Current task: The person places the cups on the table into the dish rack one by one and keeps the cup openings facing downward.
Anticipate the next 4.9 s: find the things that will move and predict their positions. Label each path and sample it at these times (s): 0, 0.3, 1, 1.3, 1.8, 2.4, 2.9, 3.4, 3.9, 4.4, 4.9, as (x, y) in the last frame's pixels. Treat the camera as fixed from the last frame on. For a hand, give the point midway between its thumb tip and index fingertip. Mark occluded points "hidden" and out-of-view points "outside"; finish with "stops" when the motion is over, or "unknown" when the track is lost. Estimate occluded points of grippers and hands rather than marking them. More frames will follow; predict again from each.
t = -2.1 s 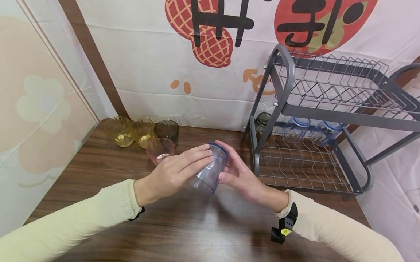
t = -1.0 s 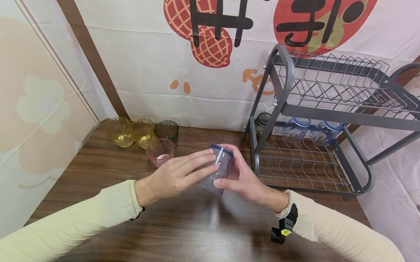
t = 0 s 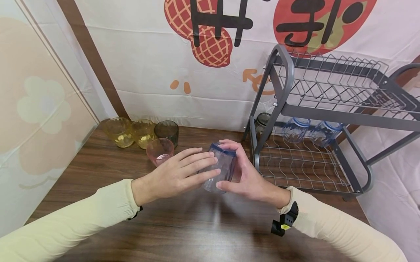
blue-gray translucent cup: (219, 168) (220, 166) (222, 167) (227, 170) (235, 173) (250, 169) (272, 162) (285, 152) (289, 144) (283, 142) (274, 142)
left hand: (203, 173) (205, 176) (192, 167) (185, 159) (173, 149) (156, 138) (138, 132) (134, 135) (141, 142) (148, 147) (150, 150)
right hand: (209, 165) (211, 165) (214, 169) (218, 173) (225, 176) (243, 172) (267, 165) (279, 154) (283, 146) (274, 141) (263, 140)

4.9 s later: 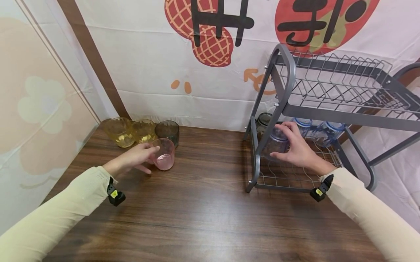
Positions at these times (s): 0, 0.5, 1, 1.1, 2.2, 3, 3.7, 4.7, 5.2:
right hand: (264, 140) (257, 144) (255, 141) (254, 141) (255, 139) (268, 132) (278, 130) (279, 142) (271, 153)

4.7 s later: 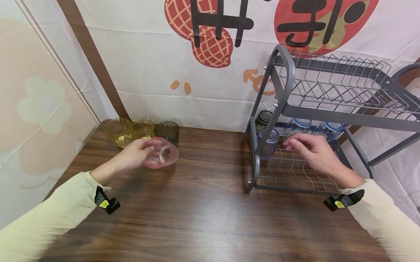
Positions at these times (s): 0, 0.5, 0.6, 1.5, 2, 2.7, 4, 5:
pink translucent cup: (160, 153) (166, 154) (167, 155) (181, 159) (190, 160) (203, 161) (213, 166) (218, 170)
left hand: (150, 145) (156, 146) (158, 146) (171, 145) (177, 146) (187, 150) (197, 161) (201, 175)
right hand: (279, 143) (271, 153) (268, 155) (238, 158) (228, 154) (215, 149) (204, 158) (208, 168)

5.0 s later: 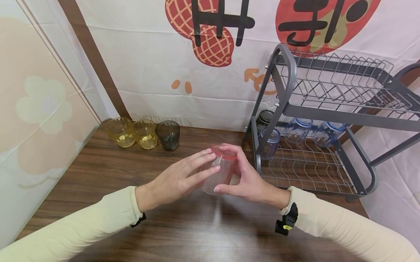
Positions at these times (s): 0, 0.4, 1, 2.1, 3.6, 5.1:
pink translucent cup: (219, 170) (221, 169) (224, 169) (246, 169) (291, 154) (307, 138)
left hand: (202, 175) (204, 185) (191, 175) (175, 157) (138, 132) unknown
right hand: (209, 168) (211, 170) (215, 171) (239, 172) (286, 157) (298, 135)

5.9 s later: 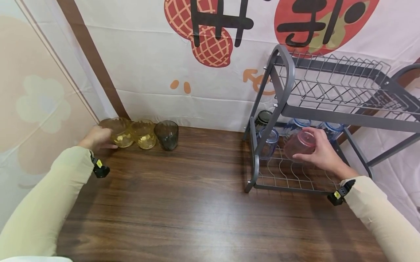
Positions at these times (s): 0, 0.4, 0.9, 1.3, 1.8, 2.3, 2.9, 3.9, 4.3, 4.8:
yellow translucent cup: (119, 132) (119, 132) (119, 133) (118, 133) (113, 132) (105, 127) (109, 122) (99, 110) (116, 112) (139, 122)
left hand: (98, 130) (100, 132) (98, 131) (99, 131) (97, 131) (94, 129) (94, 122) (85, 107) (104, 106) (129, 112)
right hand: (290, 144) (292, 143) (293, 143) (294, 141) (299, 134) (306, 130) (304, 133) (305, 137) (303, 139) (294, 145)

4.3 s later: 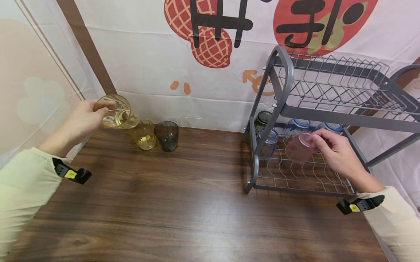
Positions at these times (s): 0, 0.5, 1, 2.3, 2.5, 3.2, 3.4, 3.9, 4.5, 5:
yellow translucent cup: (116, 112) (139, 120) (164, 134) (206, 162) (210, 163) (223, 167) (225, 168) (228, 168) stops
left hand: (104, 106) (129, 112) (155, 122) (195, 144) (199, 147) (214, 156) (215, 158) (219, 165) (219, 171) (218, 174)
right hand: (302, 139) (293, 145) (282, 150) (241, 150) (235, 150) (224, 153) (221, 157) (220, 160) (221, 166) (220, 167)

